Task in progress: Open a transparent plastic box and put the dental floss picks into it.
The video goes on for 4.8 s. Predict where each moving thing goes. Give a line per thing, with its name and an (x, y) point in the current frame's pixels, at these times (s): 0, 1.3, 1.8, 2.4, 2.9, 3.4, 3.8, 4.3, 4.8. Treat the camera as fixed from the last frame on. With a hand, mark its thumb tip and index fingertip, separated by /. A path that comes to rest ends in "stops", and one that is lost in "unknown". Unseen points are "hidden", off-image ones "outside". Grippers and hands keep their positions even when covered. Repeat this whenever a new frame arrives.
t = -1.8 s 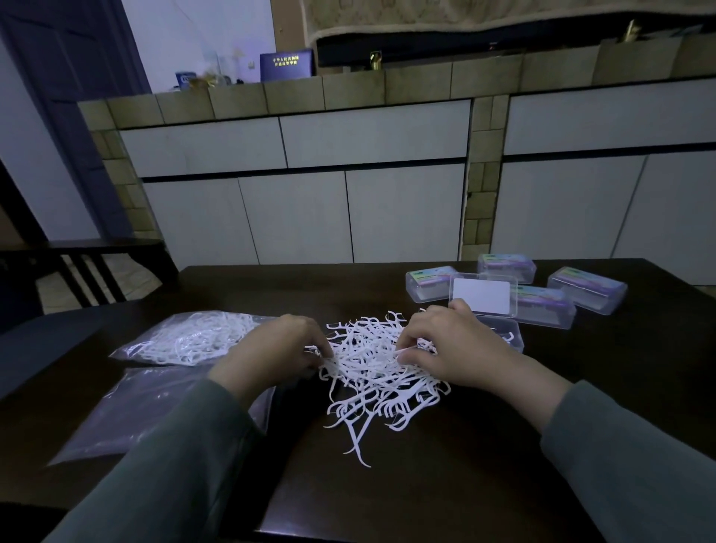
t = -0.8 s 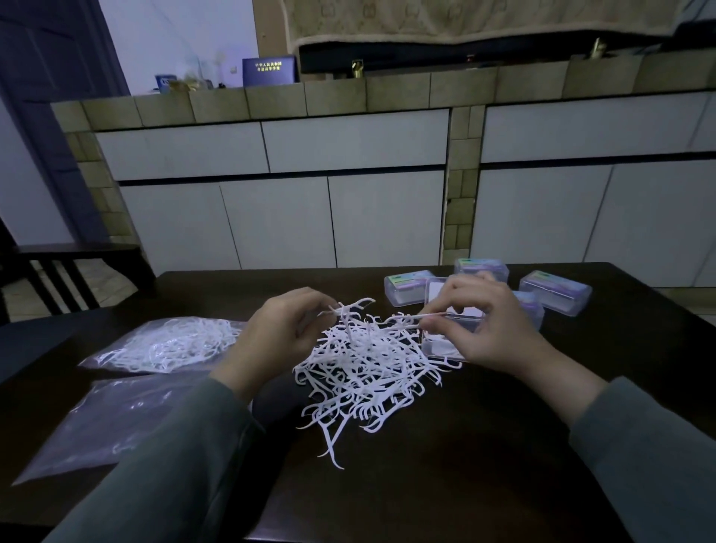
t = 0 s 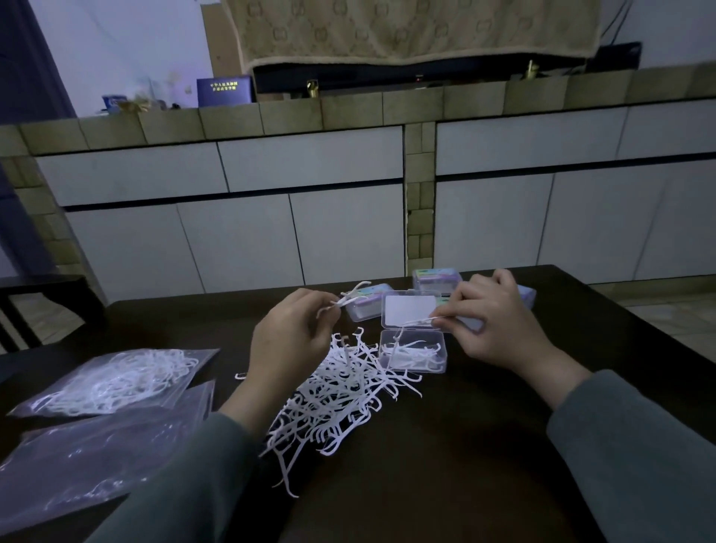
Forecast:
small bunch of white floss picks: (349, 297) (411, 351) hidden hidden hidden hidden hidden hidden hidden
few white floss picks: (425, 322) (424, 312) (417, 307) (429, 322) (421, 343) (417, 352) hidden hidden hidden
left hand: (335, 308)/(338, 303) (415, 365)/(390, 320) (412, 363)/(392, 318) (412, 363)/(393, 322) (412, 365)/(393, 322) (411, 365)/(393, 320) (422, 368)/(404, 319) stops
right hand: (436, 321)/(434, 315) (442, 313)/(443, 304) (430, 302)/(429, 300) (435, 310)/(428, 304) (419, 327)/(405, 319) (420, 340)/(425, 334) (419, 346)/(422, 341) (421, 330)/(420, 331) (424, 351)/(422, 350)

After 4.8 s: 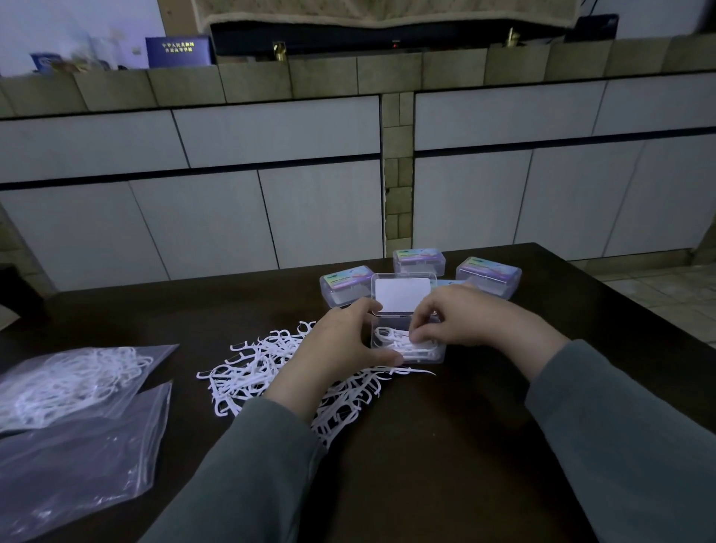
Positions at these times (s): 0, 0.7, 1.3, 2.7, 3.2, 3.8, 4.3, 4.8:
right hand: (408, 339)/(406, 338) (406, 321)/(403, 323) (408, 315)/(393, 311) (413, 310)/(381, 294) (400, 288)/(380, 265) (405, 304)/(388, 297) (409, 320)/(393, 314) (399, 317)/(396, 307)

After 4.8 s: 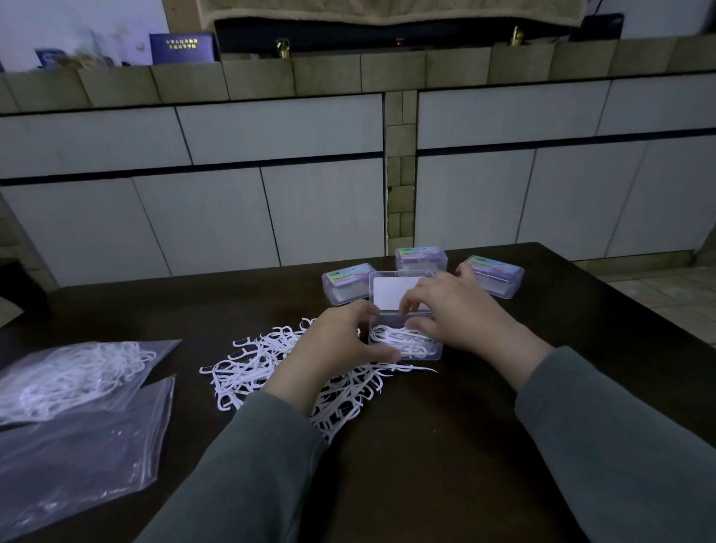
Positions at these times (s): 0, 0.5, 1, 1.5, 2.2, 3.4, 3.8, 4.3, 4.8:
left hand: (402, 351)/(381, 305) (402, 351)/(381, 305) (402, 352)/(382, 307) (402, 352)/(382, 307) (400, 352)/(382, 309) (401, 353)/(380, 307) (402, 352)/(380, 306) (402, 352)/(381, 306) (304, 345)/(310, 330)
right hand: (401, 315)/(398, 305) (400, 311)/(398, 310) (395, 307)/(374, 295) (395, 302)/(381, 299) (378, 316)/(391, 302) (401, 319)/(401, 314) (392, 326)/(389, 321) (412, 329)/(408, 323) (363, 351)/(357, 342)

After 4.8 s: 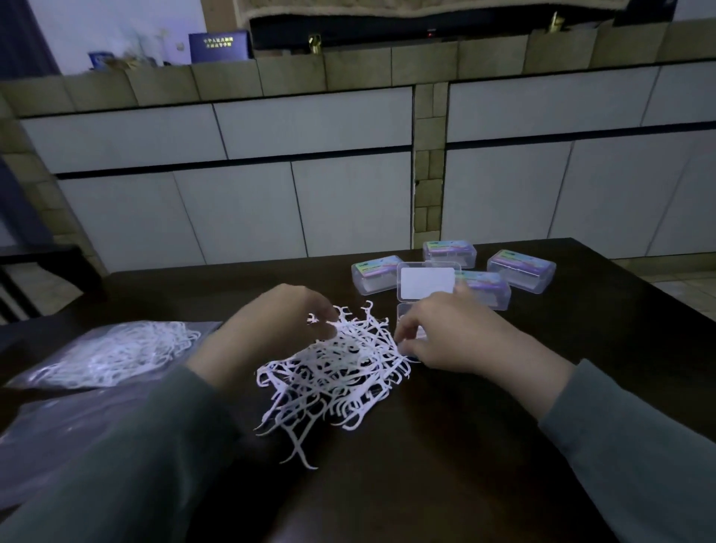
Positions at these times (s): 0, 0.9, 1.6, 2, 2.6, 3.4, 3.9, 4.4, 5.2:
tangled bunch of white floss picks: hidden (329, 369) (332, 337) (332, 314) (342, 274) (417, 256) (420, 298) (424, 313) (423, 317)
small bunch of white floss picks: hidden (353, 374) (365, 347) (369, 314) (412, 268) (425, 315) (425, 329) hidden hidden
left hand: (336, 330)/(340, 316) (340, 370)/(347, 349) (317, 339)/(320, 335) (313, 318)/(316, 318) (319, 276)/(319, 278) (400, 247)/(408, 251) (398, 268)/(402, 271) (401, 296)/(407, 293) (469, 328)/(476, 310)
right hand: (391, 338)/(386, 329) (353, 385)/(343, 364) (366, 346)/(362, 335) (369, 326)/(365, 322) (420, 284)/(418, 279) (433, 303)/(432, 295) (435, 323)/(448, 282) (439, 331)/(449, 291) (449, 330)/(451, 290)

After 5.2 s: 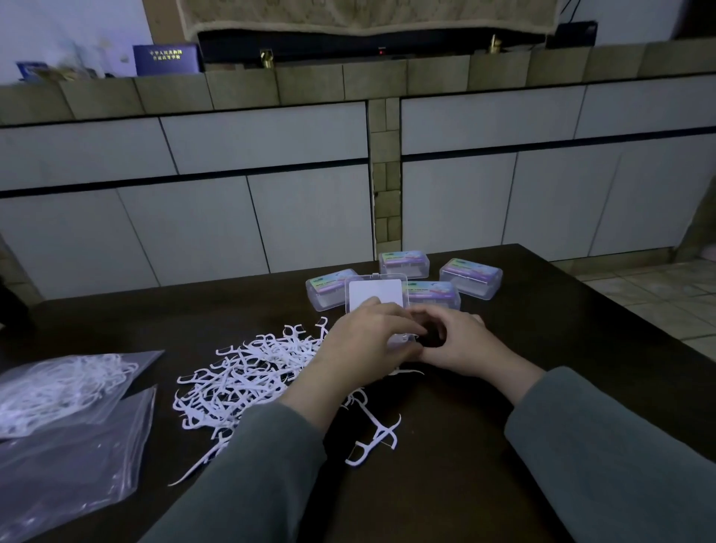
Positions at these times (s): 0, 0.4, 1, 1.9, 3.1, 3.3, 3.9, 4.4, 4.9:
left hand: (421, 340)/(427, 321) (354, 317)/(359, 320) (360, 316)/(370, 313) (355, 339)/(345, 336) (372, 326)/(378, 319) (371, 321)/(380, 312) (365, 321)/(375, 305) (360, 310)/(376, 307) (378, 322)/(389, 317)

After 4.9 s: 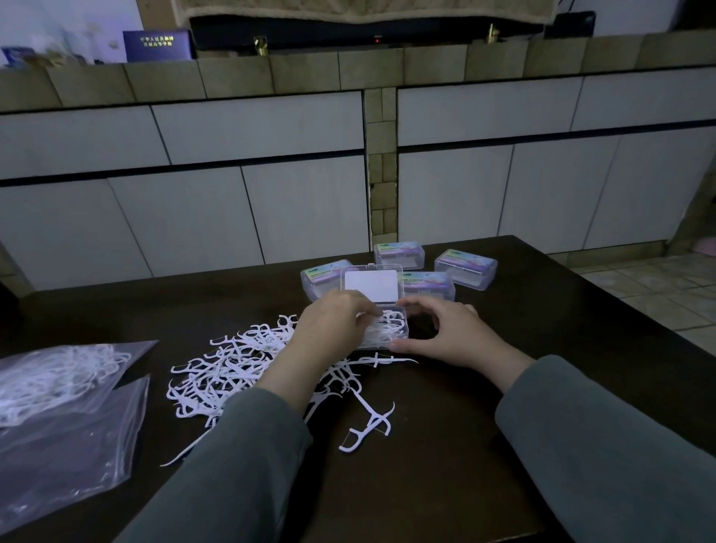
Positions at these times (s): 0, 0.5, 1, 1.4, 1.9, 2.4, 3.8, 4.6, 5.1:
left hand: (373, 312)/(384, 307) (345, 304)/(363, 306) (350, 308)/(361, 302) (370, 306)/(386, 299) (354, 309)/(369, 305) (379, 314)/(403, 308) (337, 299)/(338, 301) (363, 308)/(381, 310) (351, 310)/(366, 306)

